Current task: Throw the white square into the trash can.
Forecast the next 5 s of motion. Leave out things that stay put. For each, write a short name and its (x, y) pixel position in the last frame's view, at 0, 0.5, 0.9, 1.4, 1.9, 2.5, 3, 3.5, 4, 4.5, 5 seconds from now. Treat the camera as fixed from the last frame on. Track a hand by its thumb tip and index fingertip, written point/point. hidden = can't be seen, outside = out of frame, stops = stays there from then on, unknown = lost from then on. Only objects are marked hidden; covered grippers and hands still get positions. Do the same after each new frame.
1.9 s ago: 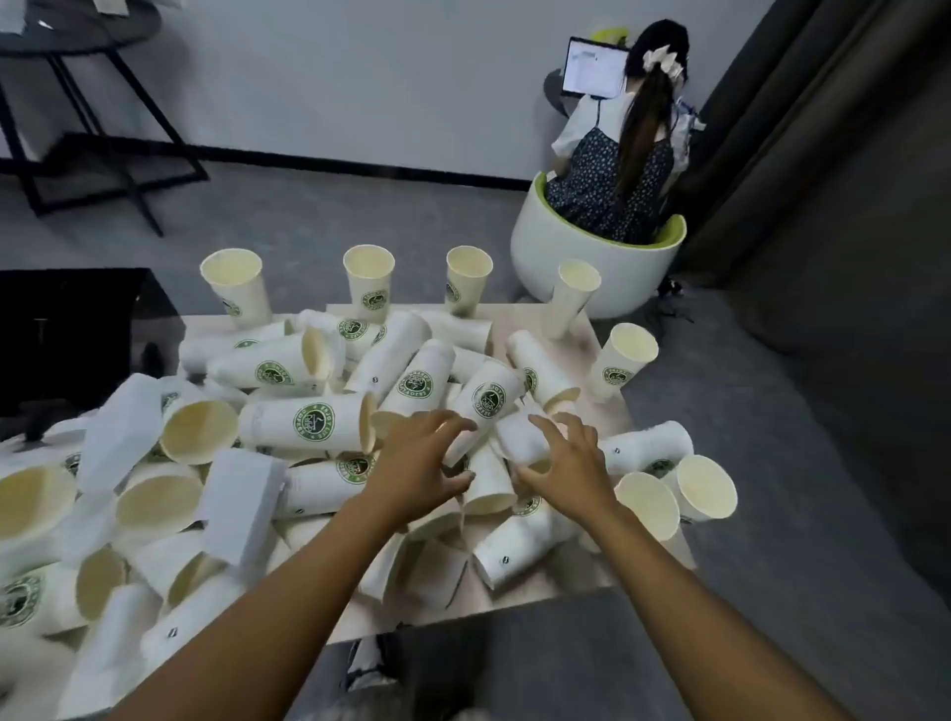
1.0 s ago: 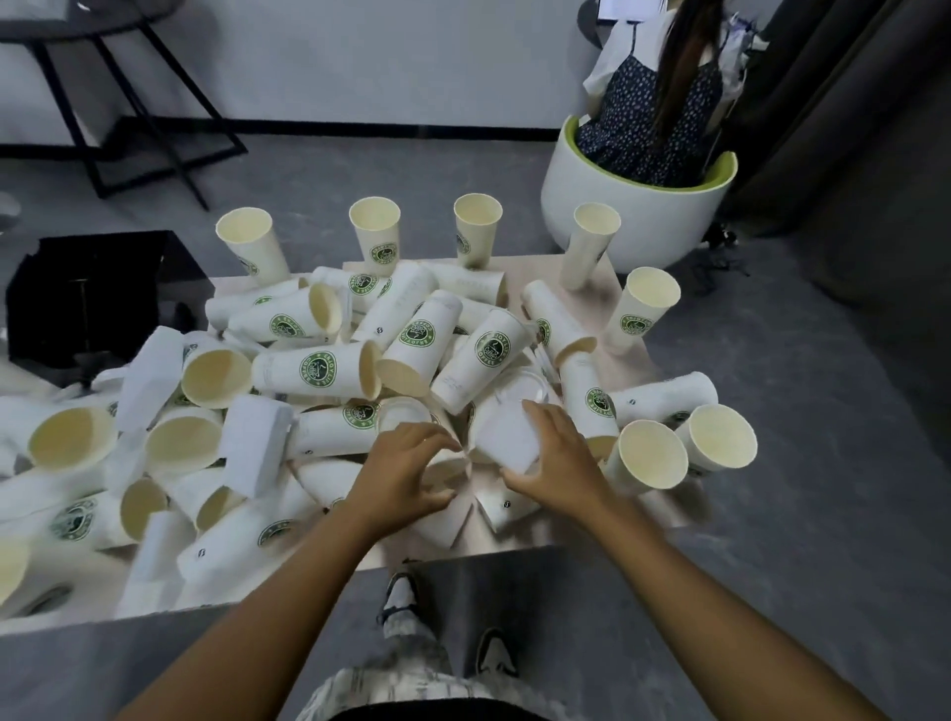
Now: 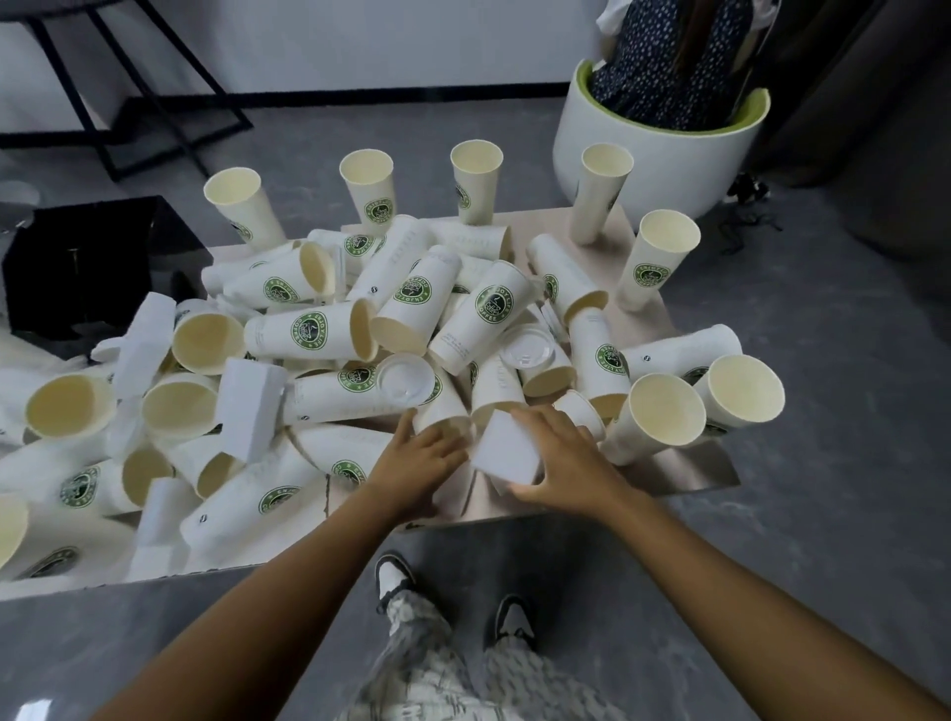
white square block: (505, 449) (513, 457) (517, 461) (504, 426) (291, 507) outside outside hidden hidden hidden hidden
white square block: (452, 491) (457, 503) (459, 508) (435, 450) (190, 558) outside outside hidden hidden hidden hidden
left hand: (408, 534)/(439, 468) (445, 519)/(454, 458) (445, 553)/(441, 494) (448, 492)/(428, 427) (210, 603)/(165, 528) outside outside outside outside (36, 631)/outside outside
right hand: (507, 483)/(510, 405) (516, 492)/(519, 412) (519, 498)/(521, 420) (510, 470)/(511, 387) (310, 557)/(280, 480) outside outside outside outside (124, 564)/(120, 486) (97, 560)/(122, 471)

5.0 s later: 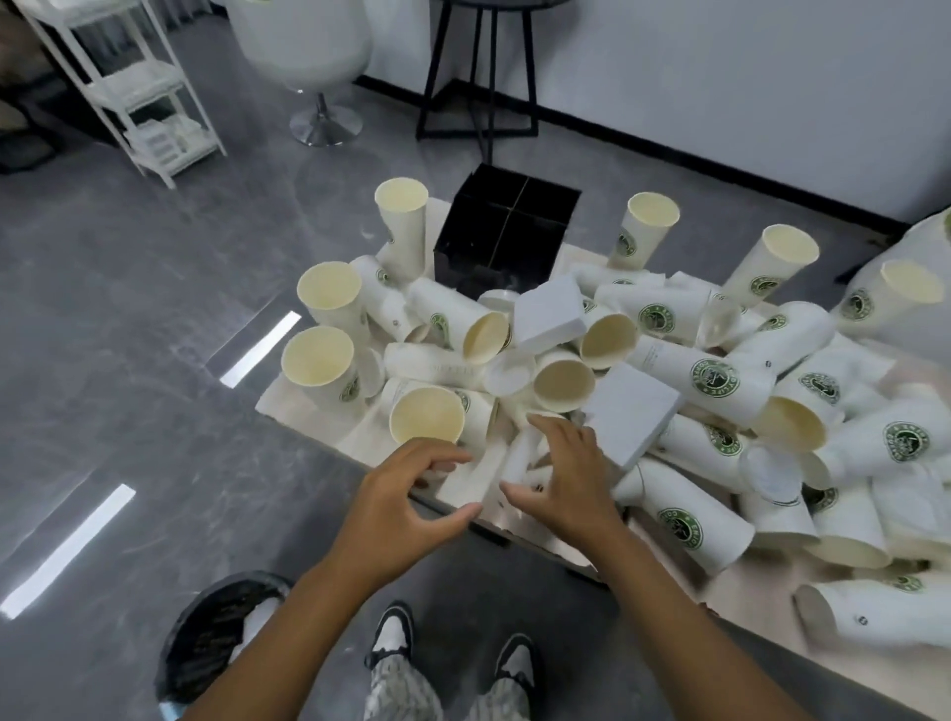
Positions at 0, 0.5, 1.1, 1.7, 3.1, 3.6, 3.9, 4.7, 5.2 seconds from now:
white square block: (520, 455) (674, 469) (703, 459) (571, 351) (242, 644) hidden hidden hidden hidden
white square block: (630, 413) (626, 419) (624, 436) (453, 323) (189, 673) (237, 672) stops
left hand: (477, 506)/(471, 457) (606, 458)/(650, 371) (622, 476)/(673, 384) (492, 425)/(446, 226) (195, 697)/(148, 636) (234, 575)/(210, 513) (347, 521)/(328, 432) (555, 342)/(556, 262) (564, 337)/(575, 267)
right hand: (502, 488)/(528, 420) (672, 499)/(731, 415) (695, 483)/(749, 417) (593, 413)/(629, 291) (226, 674)/(217, 598) (223, 608)/(249, 508) (369, 555)/(405, 448) (607, 382)/(650, 309) (583, 325)/(623, 268)

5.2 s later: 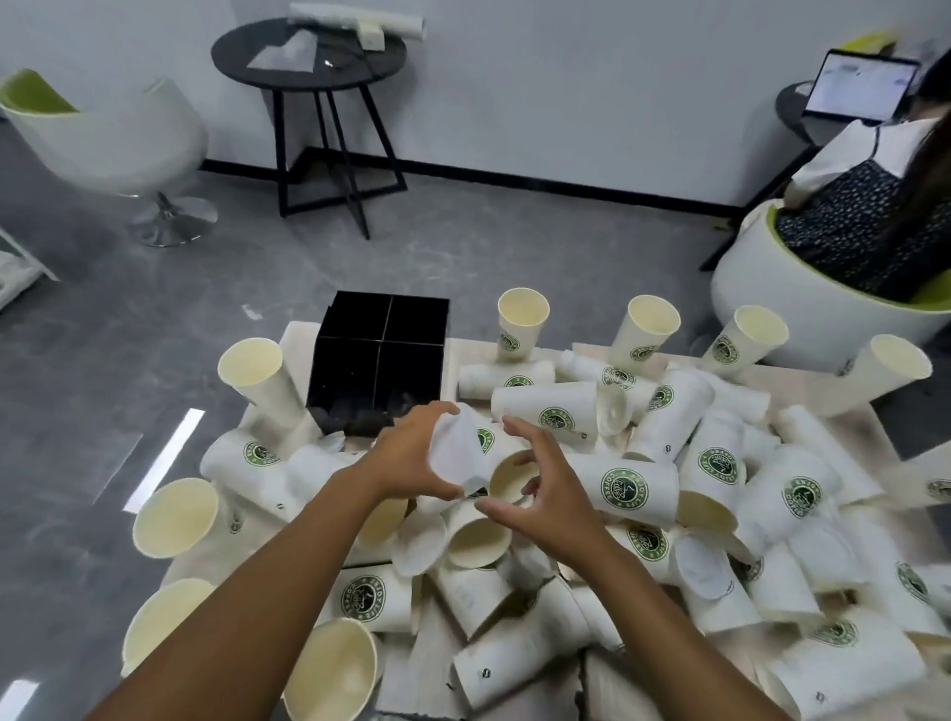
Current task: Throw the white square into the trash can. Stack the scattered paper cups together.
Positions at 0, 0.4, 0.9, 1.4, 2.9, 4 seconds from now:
white square block: (458, 449) (441, 435) outside outside outside outside
paper cup with green logo: (333, 672) (333, 672) (333, 672) (333, 672) (333, 672) (213, 611)
left hand: (465, 496)/(459, 407) (462, 507)/(439, 391) outside outside outside outside
right hand: (477, 502)/(503, 421) (474, 519)/(500, 418) outside outside outside outside/(149, 573)

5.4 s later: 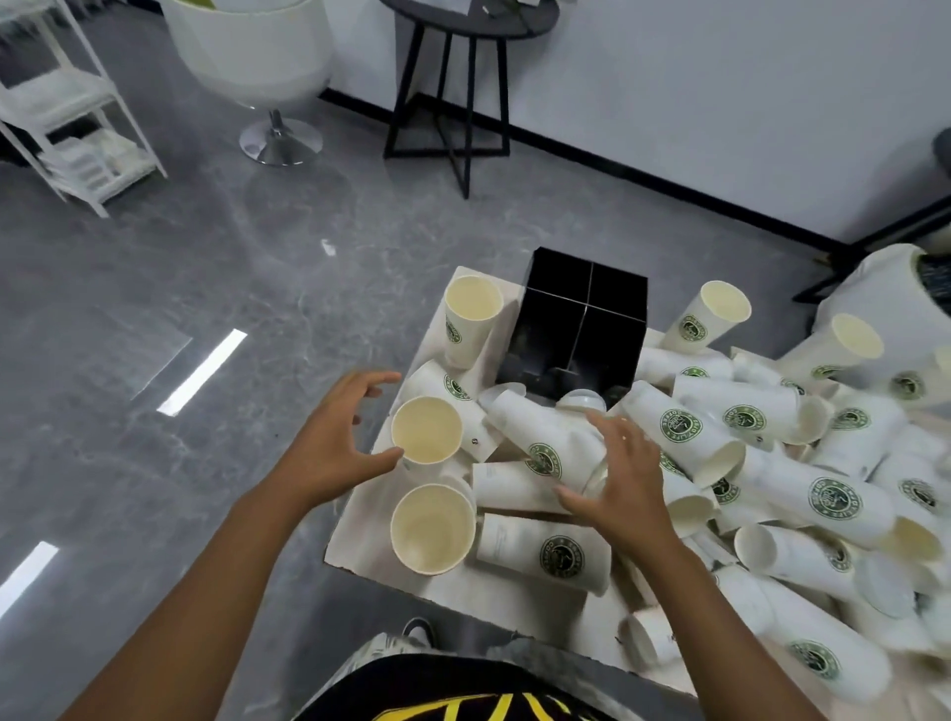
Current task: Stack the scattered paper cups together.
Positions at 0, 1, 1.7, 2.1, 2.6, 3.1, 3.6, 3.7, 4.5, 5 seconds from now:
paper cup with green logo: (547, 443) (497, 497) (435, 523) stops
paper cup with green logo: (681, 433) (681, 433) (681, 433) (681, 433) (685, 436) (702, 440) (804, 475) (819, 487) (809, 448) (765, 349)
paper cup with green logo: (822, 497) (822, 497) (822, 497) (822, 497) (822, 497) (822, 497) (822, 497) (822, 497) (799, 486) (853, 377)
left hand: (406, 453)/(401, 378) (420, 571)/(391, 460) (465, 579)/(436, 464) (665, 524)/(673, 434) (721, 512)/(735, 444) (722, 497)/(726, 432) (804, 514)/(841, 441) (820, 521)/(862, 449) (840, 506)/(892, 417) (862, 435)/(848, 309)
right hand: (555, 488)/(589, 415) (471, 579)/(497, 427) (528, 546)/(562, 463) (715, 516)/(775, 469) (700, 475)/(748, 428) (722, 464)/(771, 429) (831, 491)/(936, 446) (860, 508)/(936, 457) (893, 526)/(901, 517) outside

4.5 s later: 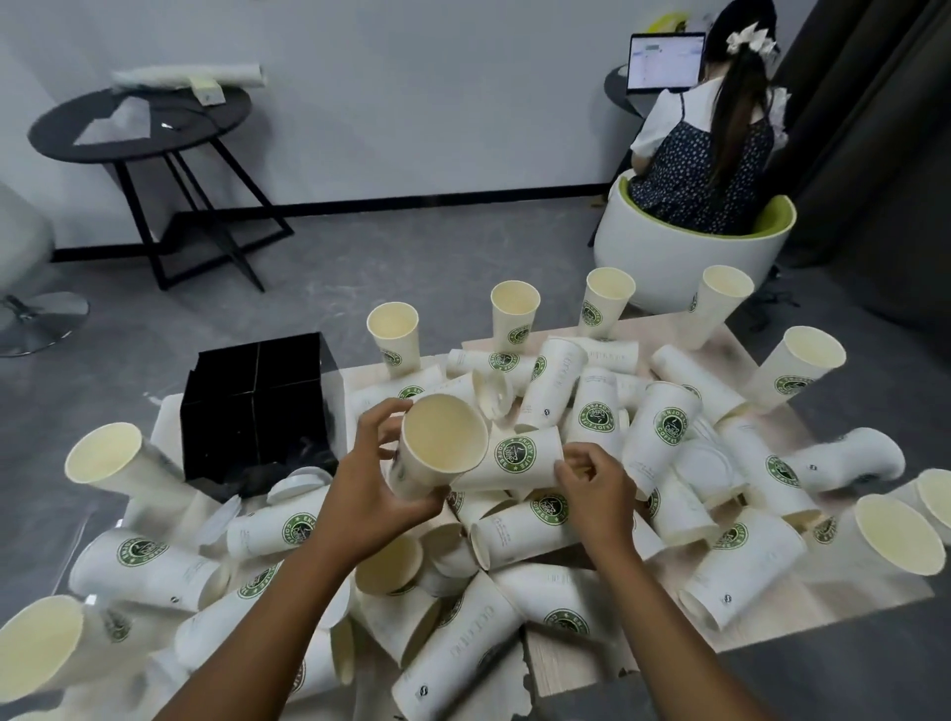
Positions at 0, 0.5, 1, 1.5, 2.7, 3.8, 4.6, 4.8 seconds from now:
paper cup with green logo: (437, 444) (194, 428) outside outside hidden hidden hidden hidden
paper cup with green logo: (510, 458) (378, 384) outside outside outside stops
paper cup with green logo: (391, 560) (391, 560) (391, 560) (391, 560) (391, 560) (374, 542) (423, 507) (440, 494)
left hand: (446, 499)/(413, 408) (241, 494)/(117, 400) outside outside outside (332, 635)/(305, 561) (427, 557)/(409, 459) (448, 541)/(430, 452)
right hand: (560, 465)/(561, 454) (410, 388)/(400, 377) outside outside outside (399, 540)/(389, 515) (453, 472)/(450, 472) (464, 460)/(466, 454)

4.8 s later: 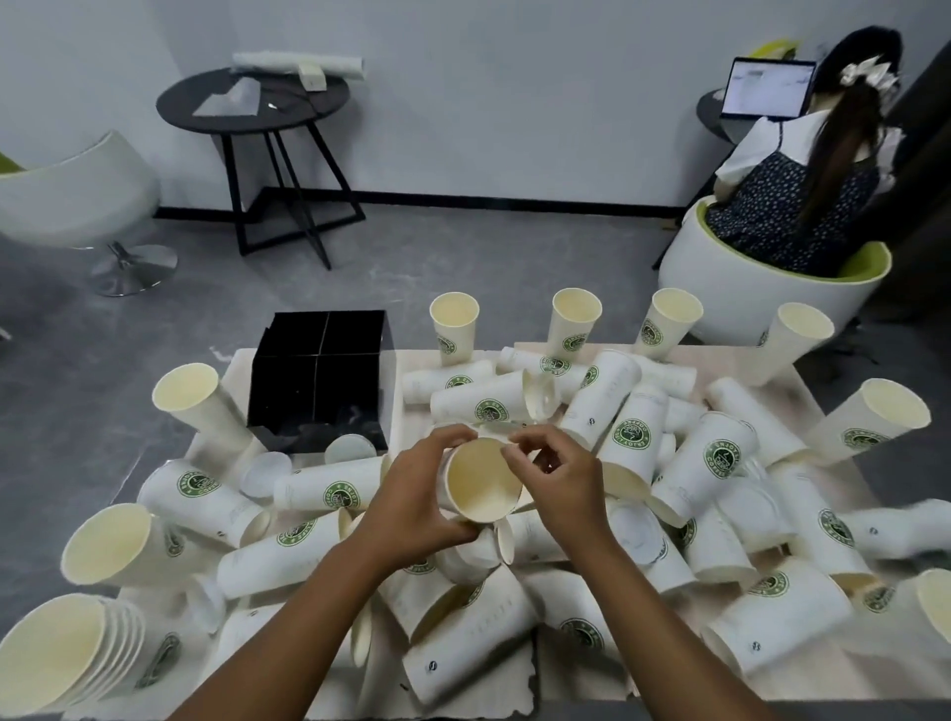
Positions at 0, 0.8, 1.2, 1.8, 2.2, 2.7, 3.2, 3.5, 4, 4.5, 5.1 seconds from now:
paper cup with green logo: (481, 479) (408, 419) (379, 423) (312, 409) outside outside outside outside hidden hidden hidden
paper cup with green logo: (484, 403) (473, 399) (467, 401) (444, 358) (227, 332) outside outside outside (9, 657) (9, 657) hidden
left hand: (483, 524)/(480, 435) (425, 458)/(399, 381) (399, 463)/(366, 385) (341, 449)/(286, 366) (76, 494)/outside outside outside outside outside (259, 716)/(239, 599) (534, 630)/(518, 549)
right hand: (509, 450)/(512, 445) (513, 397)/(510, 384) (500, 405)/(501, 399) (474, 354)/(469, 347) (258, 314)/(253, 309) outside outside outside outside (404, 678)/(407, 637) (613, 583)/(633, 545)

